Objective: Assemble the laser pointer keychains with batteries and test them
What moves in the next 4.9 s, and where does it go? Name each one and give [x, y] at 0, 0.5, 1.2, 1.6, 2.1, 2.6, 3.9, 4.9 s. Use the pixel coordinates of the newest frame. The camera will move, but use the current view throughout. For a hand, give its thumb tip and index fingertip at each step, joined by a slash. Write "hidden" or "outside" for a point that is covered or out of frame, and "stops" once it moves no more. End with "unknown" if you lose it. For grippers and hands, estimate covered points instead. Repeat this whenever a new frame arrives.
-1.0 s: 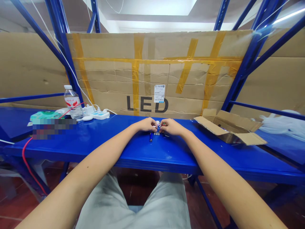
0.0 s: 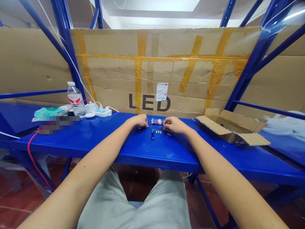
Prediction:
red laser pointer body: hidden hidden [141, 127] [139, 127] [148, 135] stops
pink laser pointer keychain: [157, 124] [157, 124] [157, 124] [157, 124] [157, 124] [157, 124] [162, 121] [161, 117]
left hand: [148, 128]/[145, 127] [147, 130]/[147, 127] [142, 127]/[143, 124] [143, 127]/[143, 126] [150, 133]/[149, 130] [151, 133]/[151, 131] [161, 122]/[162, 122] [159, 119]/[159, 118]
right hand: [166, 127]/[164, 126] [165, 127]/[164, 127] [166, 127]/[164, 127] [166, 127]/[164, 127] [165, 127]/[165, 128] [165, 127]/[165, 128] [161, 124]/[162, 126] [162, 120]/[159, 118]

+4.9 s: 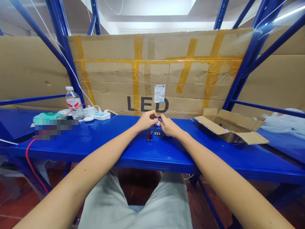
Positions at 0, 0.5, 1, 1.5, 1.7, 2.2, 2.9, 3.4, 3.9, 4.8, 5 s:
pink laser pointer keychain: [159, 118] [165, 123] [168, 128] [167, 133] stops
left hand: [157, 121]/[157, 119] [151, 121]/[151, 120] [148, 124]/[147, 123] [145, 125]/[146, 125] [145, 126]/[145, 126] [146, 128]/[146, 128] [149, 131]/[148, 132] [150, 131]/[150, 132] [156, 124]/[159, 125] [161, 119]/[162, 119] [161, 120]/[162, 120]
right hand: [160, 122]/[157, 119] [166, 125]/[164, 125] [168, 131]/[167, 131] [169, 132]/[166, 133] [170, 132]/[167, 133] [169, 133]/[167, 134] [167, 130]/[167, 132] [167, 129]/[167, 131] [166, 126]/[162, 126] [160, 119]/[159, 119] [160, 121]/[161, 121]

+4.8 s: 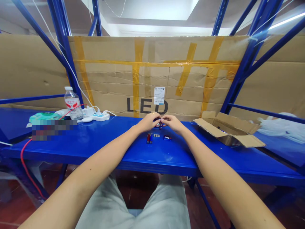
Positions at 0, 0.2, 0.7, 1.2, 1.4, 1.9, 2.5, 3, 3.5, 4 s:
dark laser pointer body: [159, 120] [158, 121] [155, 126] [152, 126] hidden hidden hidden [150, 124] [142, 130] [139, 129]
left hand: [161, 120]/[162, 121] [160, 122]/[162, 122] [153, 128]/[155, 130] [150, 129]/[153, 130] [153, 127]/[154, 128] [157, 130]/[155, 131] [156, 133]/[155, 134] [151, 128]/[151, 129] [144, 131]/[142, 130] [141, 129]/[141, 128]
right hand: [160, 121]/[159, 121] [159, 123]/[160, 123] [162, 129]/[163, 129] [162, 128]/[163, 128] [160, 127]/[161, 127] [160, 128]/[161, 128] [159, 130]/[161, 129] [161, 127]/[163, 127] stops

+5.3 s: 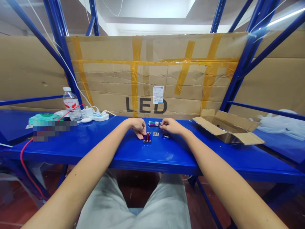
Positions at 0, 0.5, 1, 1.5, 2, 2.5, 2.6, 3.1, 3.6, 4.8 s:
blue laser pointer keychain: [153, 125] [153, 125] [158, 123] [158, 121] [158, 119] [157, 120] [158, 120] [169, 131] [168, 134] [167, 133]
left hand: [146, 136]/[145, 134] [147, 129]/[145, 129] [158, 125]/[158, 124] [157, 121]/[156, 120] [157, 120]/[154, 118] [157, 119]/[155, 118] [154, 118]/[153, 117] [145, 126]/[146, 126] [143, 128]/[144, 129] [145, 131]/[145, 132]
right hand: [160, 127]/[162, 127] [160, 127]/[162, 127] [156, 125]/[159, 124] [157, 122]/[162, 120] [158, 120]/[160, 120] [158, 123]/[158, 124] [160, 122]/[159, 122] [170, 133]/[169, 132] [168, 132]/[165, 133] [166, 130]/[165, 131]

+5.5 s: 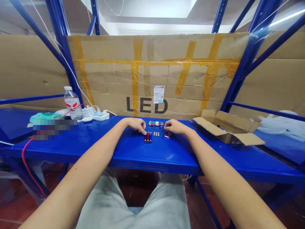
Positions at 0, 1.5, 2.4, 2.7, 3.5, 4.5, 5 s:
red laser pointer body: [154, 125] [159, 125] [161, 120] [161, 121] [161, 122] [158, 122] [157, 125]
left hand: [146, 136]/[143, 130] [157, 128]/[156, 128] [162, 121]/[162, 121] [161, 122]/[160, 122] [159, 123]/[157, 123] [160, 123]/[156, 124] [155, 130]/[155, 129]
right hand: [165, 129]/[165, 131] [166, 127]/[162, 128] [162, 123]/[163, 124] [160, 124]/[163, 125] [160, 125]/[158, 126] [162, 124]/[161, 125] [164, 128]/[164, 127]

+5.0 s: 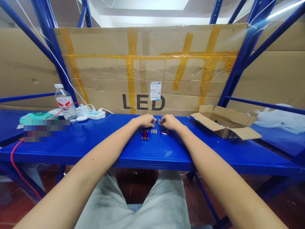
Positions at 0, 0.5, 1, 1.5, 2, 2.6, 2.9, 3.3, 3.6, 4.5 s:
red laser pointer body: [154, 122] [150, 120] hidden hidden hidden hidden hidden [136, 130] [139, 135] [140, 135]
left hand: [153, 127]/[152, 126] [150, 125]/[151, 123] [154, 126]/[154, 127] [153, 128]/[154, 128] [154, 129]/[154, 128] [138, 128]/[138, 127] [137, 129]/[138, 127] [137, 130]/[139, 128] [139, 134]/[140, 132] [144, 123]/[142, 123]
right hand: [162, 125]/[161, 124] [161, 119]/[160, 122] [159, 122]/[158, 125] [157, 122]/[157, 126] [156, 123]/[157, 126] [160, 121]/[160, 124] [161, 121]/[160, 124] [161, 121]/[161, 124] [162, 122]/[160, 124] [159, 122]/[159, 125]

